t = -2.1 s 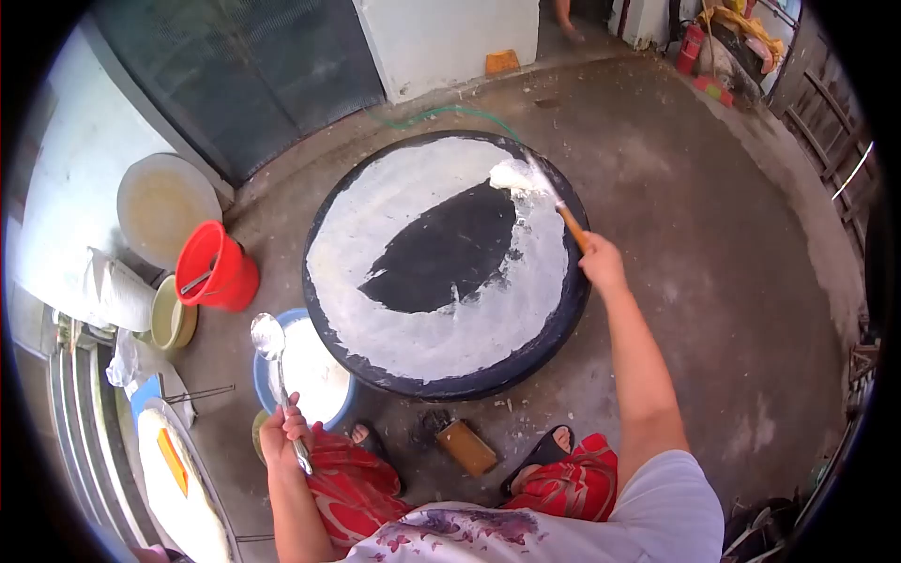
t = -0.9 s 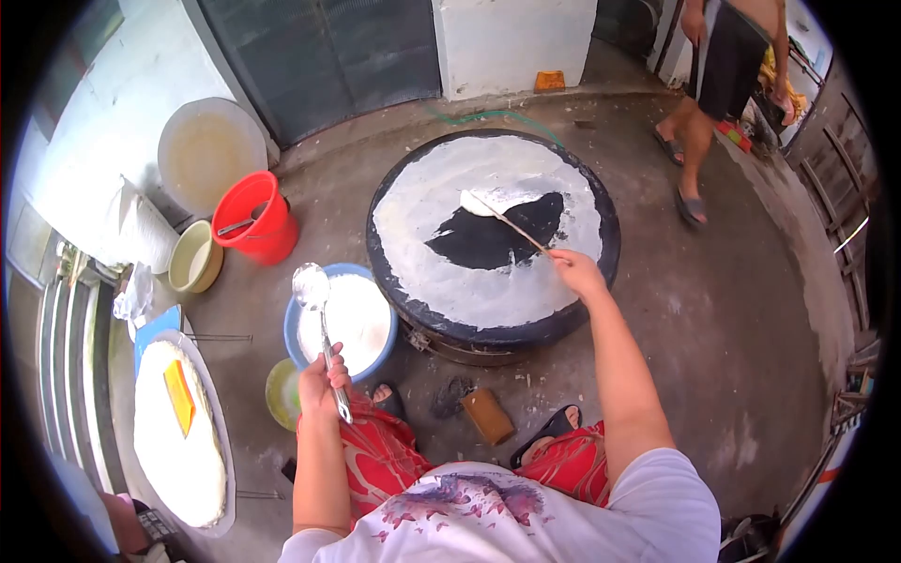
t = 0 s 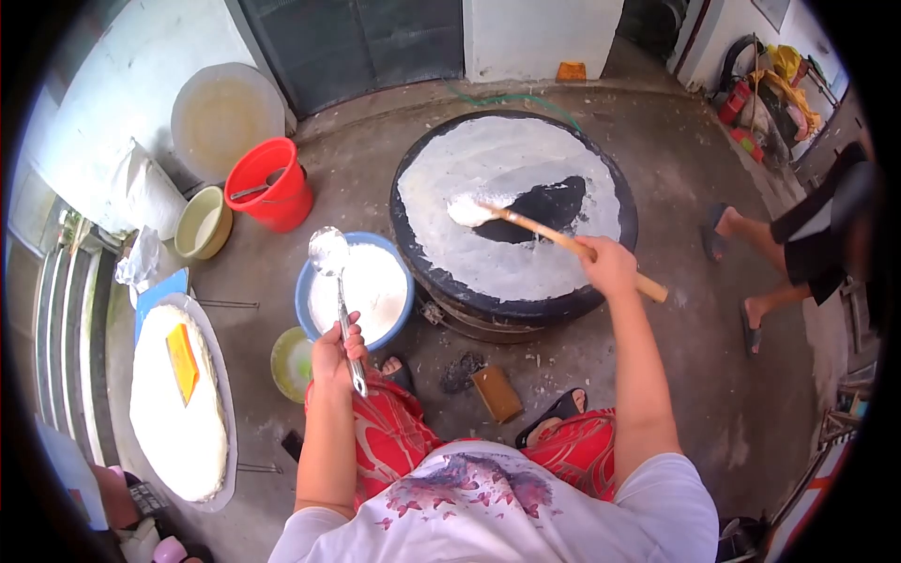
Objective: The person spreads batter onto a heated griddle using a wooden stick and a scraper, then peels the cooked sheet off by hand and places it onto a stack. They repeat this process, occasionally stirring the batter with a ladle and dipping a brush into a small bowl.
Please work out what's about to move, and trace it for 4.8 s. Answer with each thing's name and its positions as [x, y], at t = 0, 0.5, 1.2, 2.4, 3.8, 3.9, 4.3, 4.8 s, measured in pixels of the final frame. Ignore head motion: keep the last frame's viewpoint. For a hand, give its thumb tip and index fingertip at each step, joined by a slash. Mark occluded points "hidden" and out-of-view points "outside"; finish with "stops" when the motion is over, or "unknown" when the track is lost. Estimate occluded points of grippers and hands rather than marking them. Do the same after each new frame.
wooden spreading stick: [566, 242] [538, 245] [584, 236] [630, 246] [540, 284] [545, 287] [521, 287] [521, 287]
metal ladle: [342, 307] [342, 309] [347, 304] [354, 301] [375, 303] [378, 306] [407, 305] [435, 280]
left hand: [337, 321]/[356, 314] [336, 323]/[355, 316] [342, 320]/[360, 315] [348, 316]/[367, 311] [363, 326]/[385, 324] [366, 331]/[388, 330] [397, 331]/[412, 333] [435, 304]/[443, 309]
right hand: [583, 262]/[575, 249] [548, 291]/[547, 265] [592, 280]/[596, 258] [638, 267]/[634, 260] [557, 308]/[555, 300] [568, 311]/[564, 303] [544, 313]/[540, 305] [530, 327]/[528, 317]

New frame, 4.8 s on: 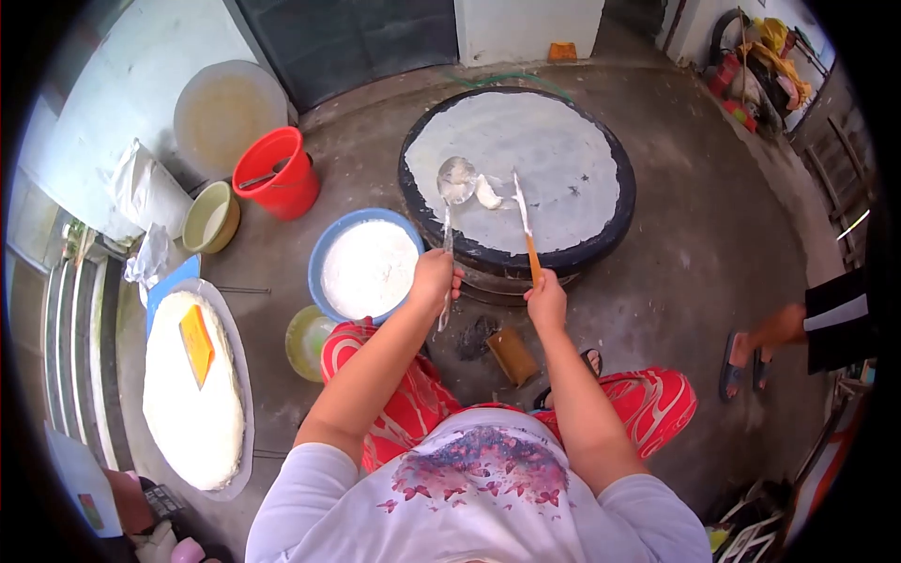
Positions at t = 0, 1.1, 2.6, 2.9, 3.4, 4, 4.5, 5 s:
wooden spreading stick: [529, 239] [472, 291] [597, 248] [593, 225] [591, 252] [570, 266] [557, 262] [560, 284]
metal ladle: [448, 236] [345, 289] [364, 298] stops
left hand: [450, 254]/[457, 260] [333, 298]/[347, 301] [351, 388]/[320, 363] stops
right hand: [542, 277]/[538, 269] [505, 330]/[500, 304] [604, 267]/[601, 255] [594, 242]/[597, 229] [598, 271]/[597, 259] [574, 291]/[571, 278] [567, 292]/[570, 277] [564, 313]/[571, 285]

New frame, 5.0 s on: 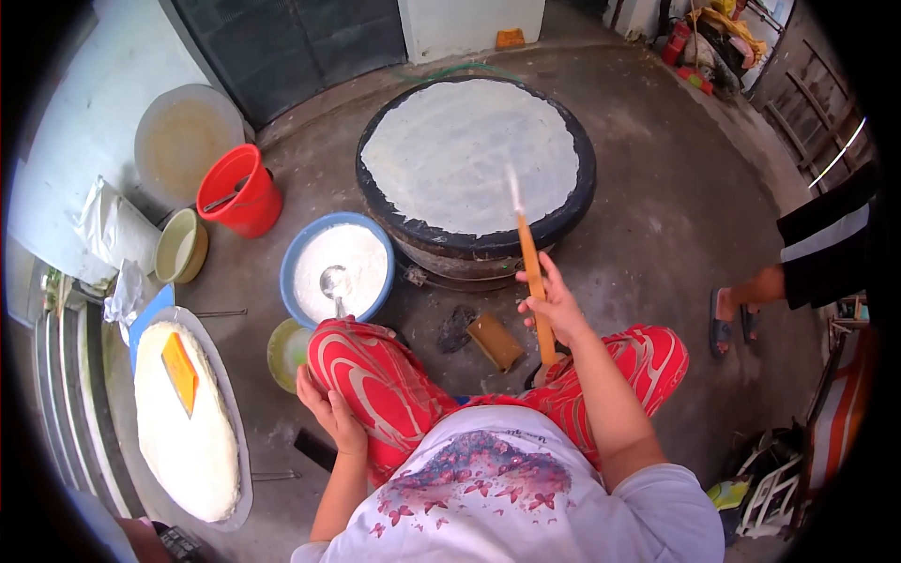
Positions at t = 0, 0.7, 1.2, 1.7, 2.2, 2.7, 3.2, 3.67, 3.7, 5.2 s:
wooden spreading stick: [529, 256] [550, 209] [565, 225] [550, 212] [543, 185] [538, 152] [549, 172] [498, 184] [495, 184] [491, 198]
right hand: [538, 284]/[541, 257] [557, 236]/[559, 222] [566, 259]/[565, 245] [555, 256]/[560, 234] [549, 219]/[547, 202] [547, 177]/[540, 172] [556, 198]/[550, 189] [520, 235]/[527, 204] [517, 235]/[523, 204] [510, 248]/[515, 227]

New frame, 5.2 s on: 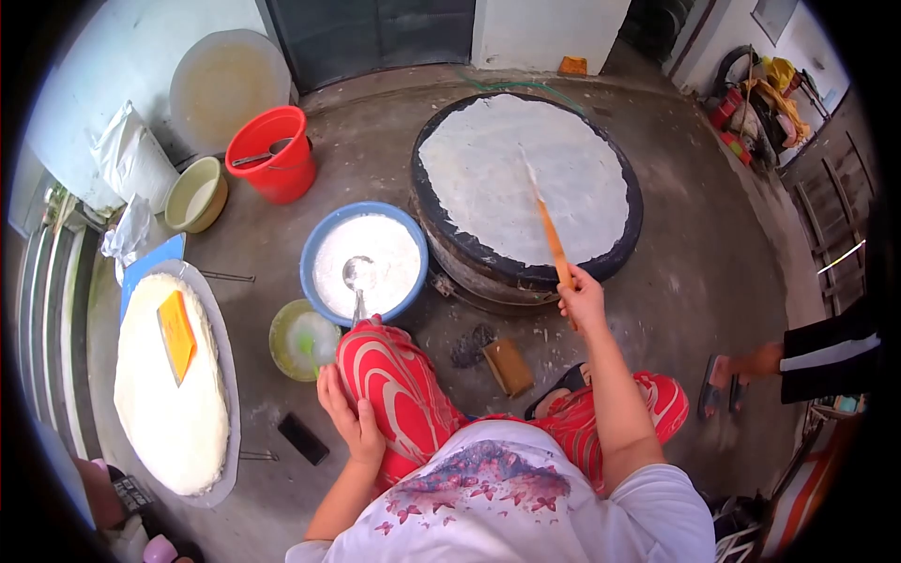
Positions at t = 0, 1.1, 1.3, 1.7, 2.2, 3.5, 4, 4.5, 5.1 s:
wooden spreading stick: [550, 232] [579, 213] [562, 222] [592, 248] [585, 277] [440, 285] [399, 266] stops
yellow plastic scraper: [176, 336] [176, 336] [176, 336] [176, 336] [176, 336] [176, 336] [176, 336] [174, 324] [392, 294]
left hand: [365, 400]/[332, 370] [362, 401]/[333, 371] [360, 401]/[331, 371] [364, 401]/[337, 370] [364, 400]/[336, 370] [363, 400]/[330, 369] [298, 374]/[256, 353] [185, 357]/[187, 362] [336, 347]/[340, 319]
right hand: [559, 286]/[565, 265] [590, 255]/[594, 241] [575, 265]/[574, 256] [599, 283]/[601, 267] [599, 332]/[594, 316] [451, 316]/[449, 300] [474, 374]/[471, 369] [496, 376]/[493, 372] [467, 312]/[469, 270]

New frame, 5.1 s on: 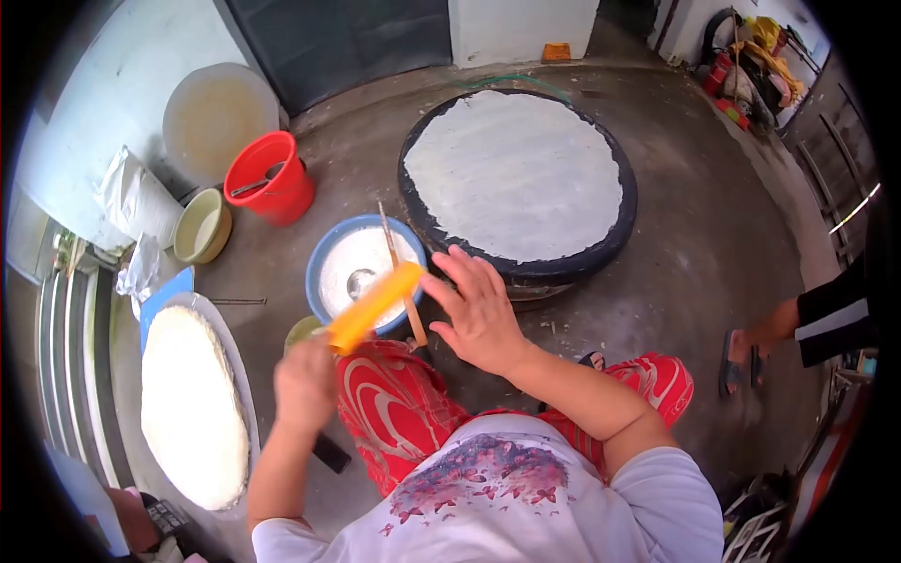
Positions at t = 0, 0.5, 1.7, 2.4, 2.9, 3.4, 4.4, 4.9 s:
yellow plastic scraper: [374, 307] [642, 221] [500, 78] [499, 288] [640, 204] [514, 338] stops
thin white cooked batter sheet: [512, 175] [512, 175] [512, 175] [512, 175] [512, 175] [512, 175] [531, 142] [513, 196]
left hand: [327, 360]/[327, 335] [367, 366]/[351, 331] [386, 286]/[363, 273] [370, 333]/[353, 315] [365, 352]/[357, 331] [391, 345]/[372, 316] [515, 170]/[516, 165] [481, 278]/[479, 246]
right hand: [444, 318]/[435, 279] [649, 226]/[663, 215] [520, 75]/[513, 61] [487, 312]/[488, 310] [646, 208]/[654, 206] [529, 343]/[537, 319] [542, 335]/[538, 330] [536, 339]/[534, 335]

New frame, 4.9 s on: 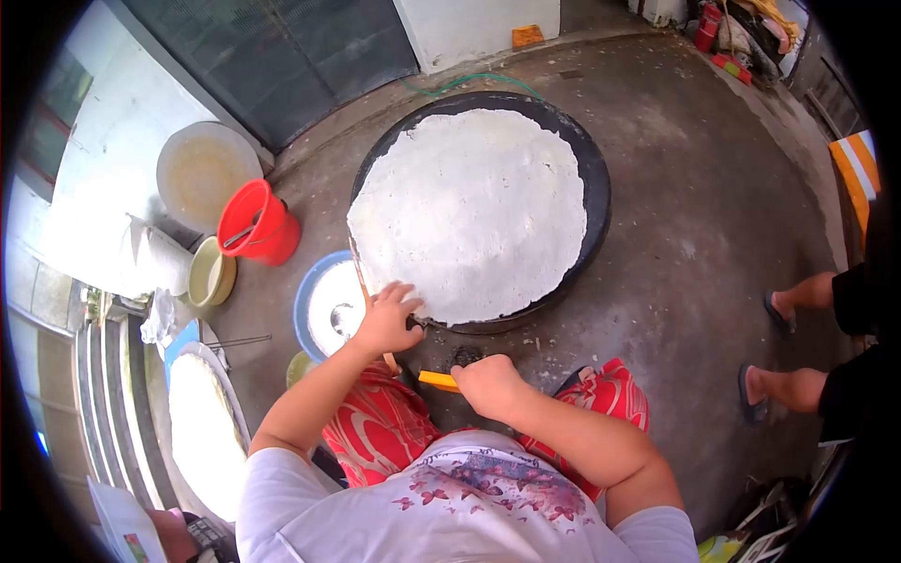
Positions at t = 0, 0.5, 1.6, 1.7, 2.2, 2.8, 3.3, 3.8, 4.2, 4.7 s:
left hand: [417, 320]/[413, 288] [327, 207]/[324, 210] [471, 310]/[461, 277] [459, 293]/[442, 262] [492, 295]/[492, 253] [408, 234]/[380, 223] [373, 232]/[359, 200] [472, 288]/[478, 257] [479, 275]/[485, 255] [470, 270]/[480, 251]

